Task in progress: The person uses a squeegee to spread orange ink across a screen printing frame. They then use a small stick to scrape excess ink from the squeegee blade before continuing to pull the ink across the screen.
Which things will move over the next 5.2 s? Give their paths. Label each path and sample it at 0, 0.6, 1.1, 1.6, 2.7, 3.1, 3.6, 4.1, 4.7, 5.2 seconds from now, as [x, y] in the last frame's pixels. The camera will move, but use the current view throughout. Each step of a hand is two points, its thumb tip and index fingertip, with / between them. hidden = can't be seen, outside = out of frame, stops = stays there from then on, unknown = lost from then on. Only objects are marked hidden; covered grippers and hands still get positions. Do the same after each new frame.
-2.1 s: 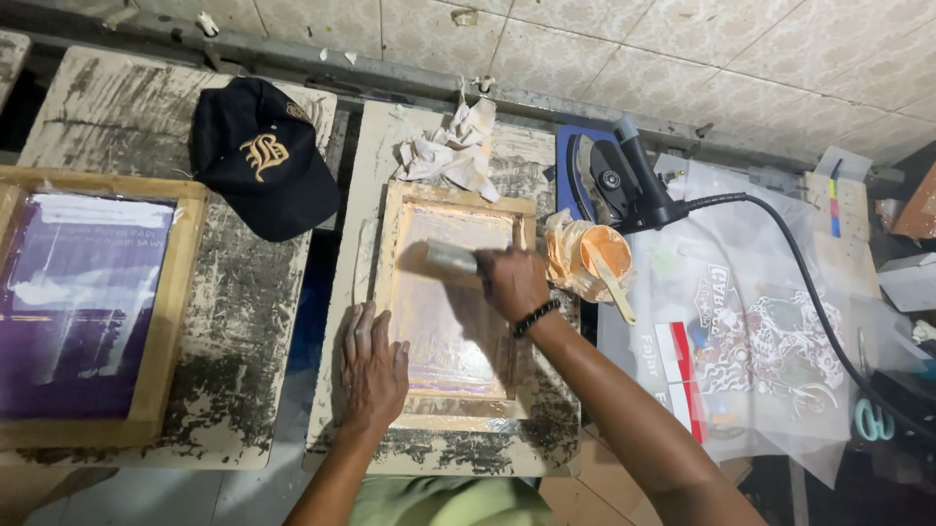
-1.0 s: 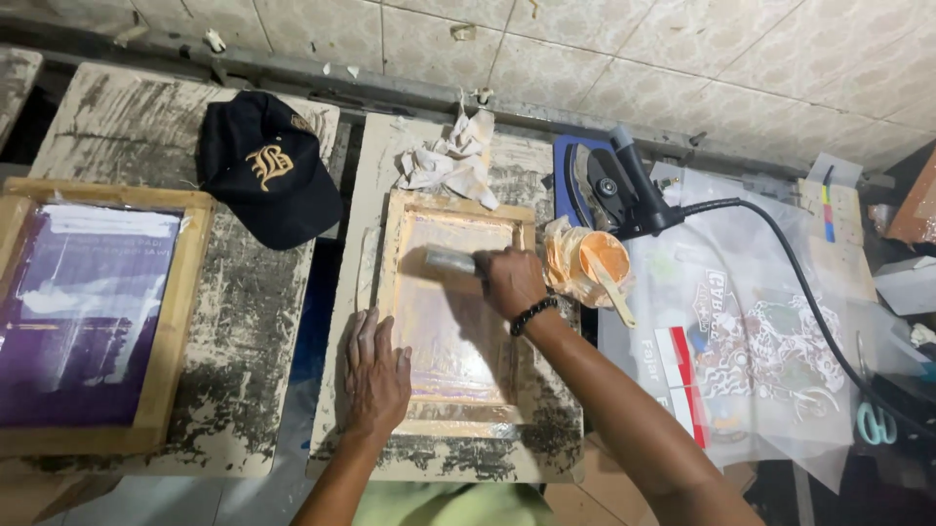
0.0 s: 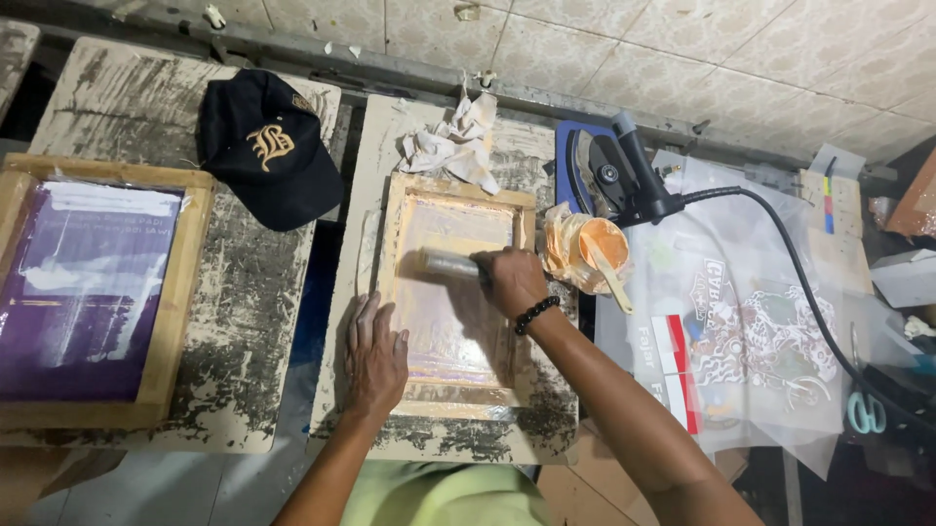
squeegee with gray metal handle: [458, 266] [456, 268] [466, 266] [451, 275] [454, 241] [456, 250] [464, 234] [446, 283] [447, 292] [454, 241]
right hand: [484, 283]/[487, 272] [483, 283]/[478, 271] [493, 280]/[489, 273] [478, 292]/[471, 284] [481, 263]/[480, 262] [476, 267]/[477, 264] [496, 243]/[490, 243] [474, 299]/[470, 294] [477, 295]/[467, 286] [482, 257]/[478, 256]

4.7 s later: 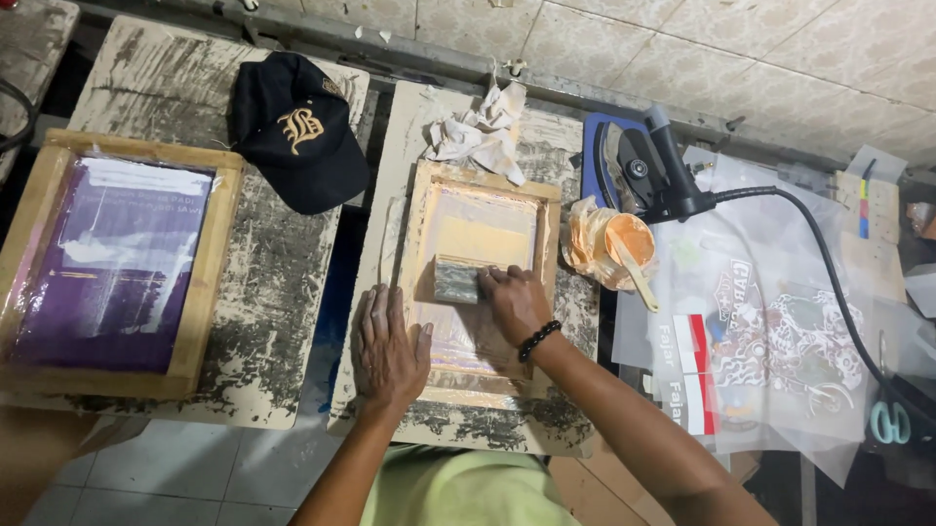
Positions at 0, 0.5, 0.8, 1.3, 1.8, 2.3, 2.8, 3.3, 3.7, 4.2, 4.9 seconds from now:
squeegee with gray metal handle: [467, 283] [474, 232] [473, 278] [473, 281] [481, 222] [479, 235] [489, 222] [466, 276] [471, 262] [484, 205] [498, 241]
right hand: [496, 288]/[487, 278] [501, 250]/[498, 249] [504, 291]/[500, 289] [505, 292]/[496, 285] [506, 241]/[505, 235] [504, 256]/[496, 246] [512, 250]/[514, 239] [497, 293]/[495, 288] [495, 286]/[486, 269] [511, 232]/[509, 225] [518, 270]/[520, 247]

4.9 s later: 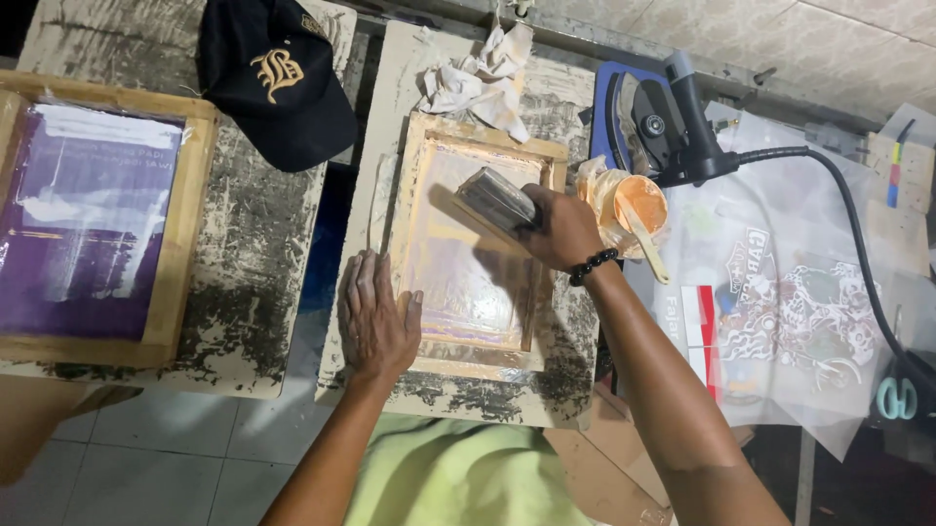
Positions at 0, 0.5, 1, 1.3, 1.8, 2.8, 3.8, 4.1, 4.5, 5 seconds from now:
squeegee with gray metal handle: [496, 203] [470, 242] [479, 184] [494, 161] [463, 220] [472, 210] [469, 228] [469, 218] [480, 167] [463, 233]
right hand: [517, 235]/[519, 210] [487, 258]/[483, 235] [496, 205]/[498, 180] [509, 192]/[514, 169] [482, 234]/[477, 224] [494, 228]/[495, 224] [492, 253]/[496, 249] [491, 235]/[482, 221] [506, 198]/[509, 192] [482, 246]/[482, 243]

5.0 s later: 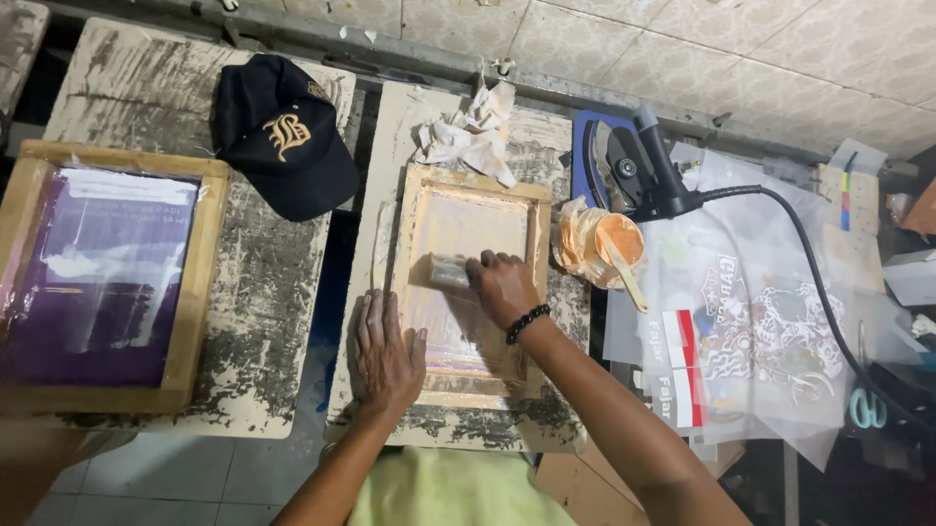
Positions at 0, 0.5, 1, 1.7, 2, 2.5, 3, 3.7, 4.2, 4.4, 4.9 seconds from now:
squeegee with gray metal handle: [461, 273] [462, 289] [463, 235] [463, 291] [480, 224] [463, 292] [462, 302] [462, 292] [464, 304] [479, 236] [456, 298]
right hand: [479, 284]/[479, 282] [476, 296]/[475, 296] [485, 247]/[481, 247] [481, 302]/[476, 300] [496, 241]/[501, 235] [486, 300]/[486, 299] [486, 298]/[480, 299] [483, 298]/[486, 298] [489, 312]/[483, 304] [494, 254]/[500, 250] [480, 304]/[481, 305]

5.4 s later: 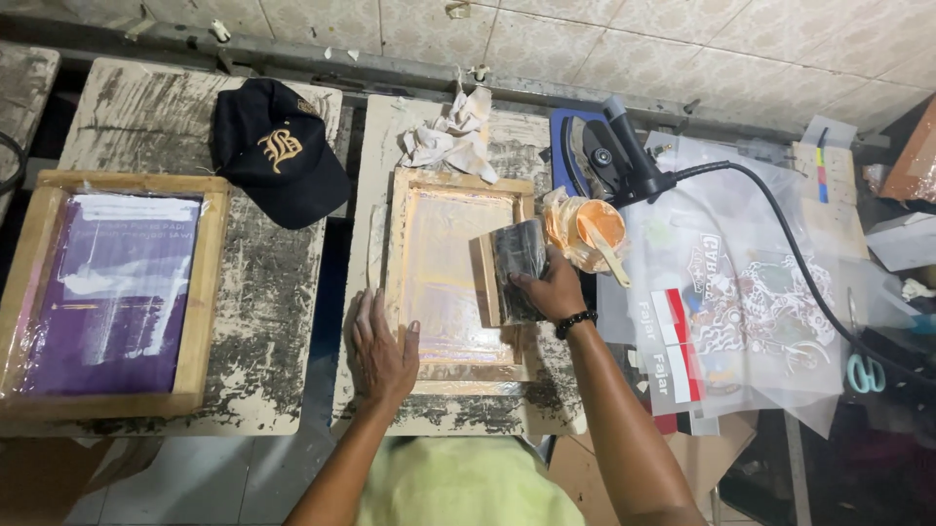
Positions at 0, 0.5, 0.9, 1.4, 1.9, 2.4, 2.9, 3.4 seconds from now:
left hand: [412, 321]/[378, 290] [400, 357]/[357, 324] [399, 361]/[372, 347] [400, 361]/[376, 347] [405, 357]/[379, 344] [404, 357]/[370, 343] [400, 398]/[368, 339] [410, 381]/[370, 339]
right hand: [515, 278]/[531, 262] [558, 299]/[569, 292] [521, 364]/[534, 353] [527, 363]/[537, 350] [533, 359]/[543, 350] [526, 360]/[542, 353] [521, 401]/[544, 350] [518, 383]/[551, 346]

